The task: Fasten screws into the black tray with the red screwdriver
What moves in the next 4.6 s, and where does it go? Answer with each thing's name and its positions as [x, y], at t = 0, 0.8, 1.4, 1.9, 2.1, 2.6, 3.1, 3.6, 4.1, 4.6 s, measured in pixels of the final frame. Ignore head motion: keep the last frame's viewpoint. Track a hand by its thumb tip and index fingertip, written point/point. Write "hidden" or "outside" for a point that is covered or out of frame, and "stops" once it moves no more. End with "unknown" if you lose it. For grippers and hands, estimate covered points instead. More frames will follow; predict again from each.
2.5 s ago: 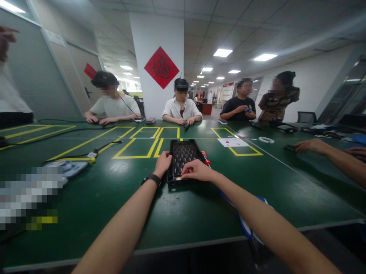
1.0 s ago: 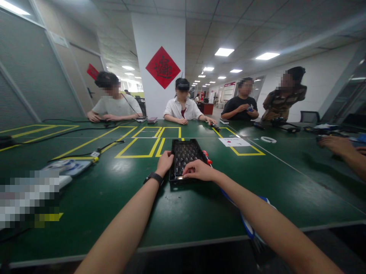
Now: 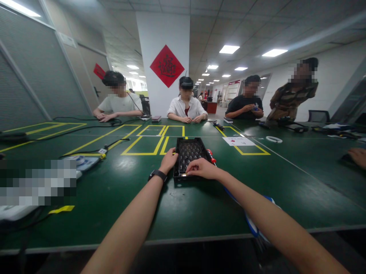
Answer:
left hand: [176, 154]/[177, 148] [176, 154]/[177, 149] [177, 154]/[177, 149] [176, 154]/[177, 149] [176, 154]/[177, 149] [176, 154]/[177, 149] [176, 152]/[174, 142] [178, 153]/[180, 140] [184, 148]/[186, 149] [183, 150]/[183, 152]

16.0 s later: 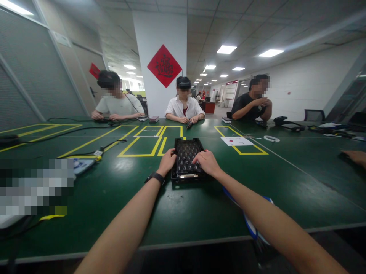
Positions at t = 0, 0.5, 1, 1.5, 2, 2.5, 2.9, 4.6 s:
left hand: [175, 155]/[176, 150] [174, 156]/[176, 150] [174, 155]/[176, 150] [174, 156]/[175, 150] [174, 156]/[176, 150] [175, 156]/[176, 150] [175, 156]/[176, 150] [189, 169]/[187, 165]
right hand: [199, 156]/[194, 164] [195, 151]/[195, 153] [187, 164]/[188, 163] [181, 174]/[180, 173] [181, 174]/[180, 174] [180, 170]/[180, 170] [208, 153]/[211, 153] unknown

